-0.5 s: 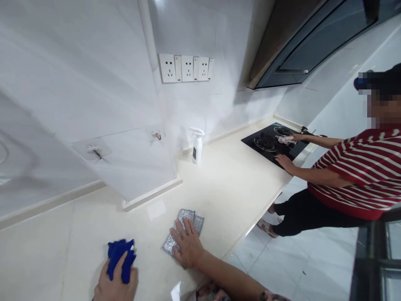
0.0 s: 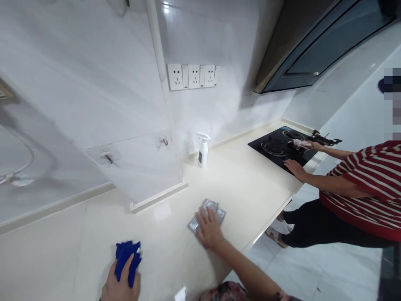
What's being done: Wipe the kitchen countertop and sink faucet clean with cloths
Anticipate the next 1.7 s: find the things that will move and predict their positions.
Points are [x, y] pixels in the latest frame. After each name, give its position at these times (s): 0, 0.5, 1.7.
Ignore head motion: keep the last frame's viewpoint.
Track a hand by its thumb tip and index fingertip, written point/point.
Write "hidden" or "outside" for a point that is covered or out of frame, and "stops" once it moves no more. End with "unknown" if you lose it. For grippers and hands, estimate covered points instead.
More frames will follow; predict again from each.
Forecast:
silver-grey scouring cloth: [207, 220] [254, 208] [227, 220]
blue cloth: [127, 261] outside hidden
left hand: [134, 267]/[130, 253] outside unknown
right hand: [199, 228]/[198, 212] [240, 208]/[244, 198] [218, 223]/[219, 211]

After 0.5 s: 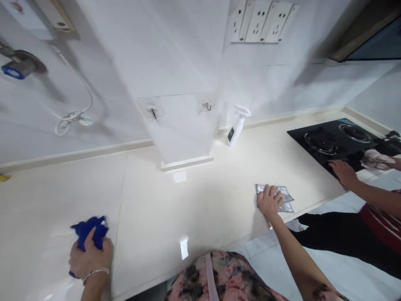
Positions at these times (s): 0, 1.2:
silver-grey scouring cloth: [275, 198] [245, 200]
right hand: [260, 193]/[266, 186] [234, 200]/[237, 190]

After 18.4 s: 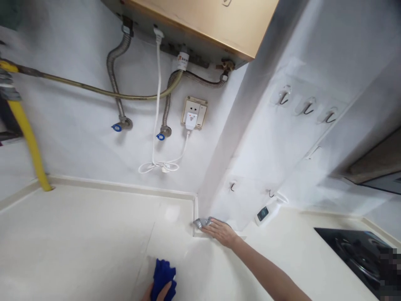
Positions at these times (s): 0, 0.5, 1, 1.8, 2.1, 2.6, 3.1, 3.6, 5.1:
silver-grey scouring cloth: [202, 223] [211, 183] [203, 192] [203, 233] [206, 233] [244, 238] [226, 239] [212, 233] [213, 236]
blue cloth: hidden hidden hidden [164, 291] [164, 286] [164, 286] [164, 283] [164, 275] [165, 270]
right hand: [213, 231]/[200, 230] [201, 196]/[199, 190] [192, 208]/[195, 201] [197, 235]/[191, 226] [207, 239]/[198, 229] [241, 241]/[232, 233] [214, 239]/[209, 229] [203, 237]/[198, 230] [205, 235]/[199, 229]

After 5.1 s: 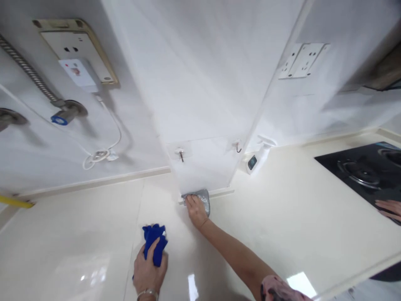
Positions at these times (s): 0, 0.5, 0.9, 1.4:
silver-grey scouring cloth: [198, 201] [237, 189] [258, 208] [228, 242]
blue cloth: [155, 242] [154, 241] [153, 241] [151, 253]
left hand: [160, 251]/[156, 238] [159, 250]/[155, 237] [157, 248]/[153, 237] [144, 249]/[142, 241]
right hand: [189, 203]/[183, 199] [233, 194]/[226, 190] [257, 199]/[253, 199] [228, 243]/[224, 230]

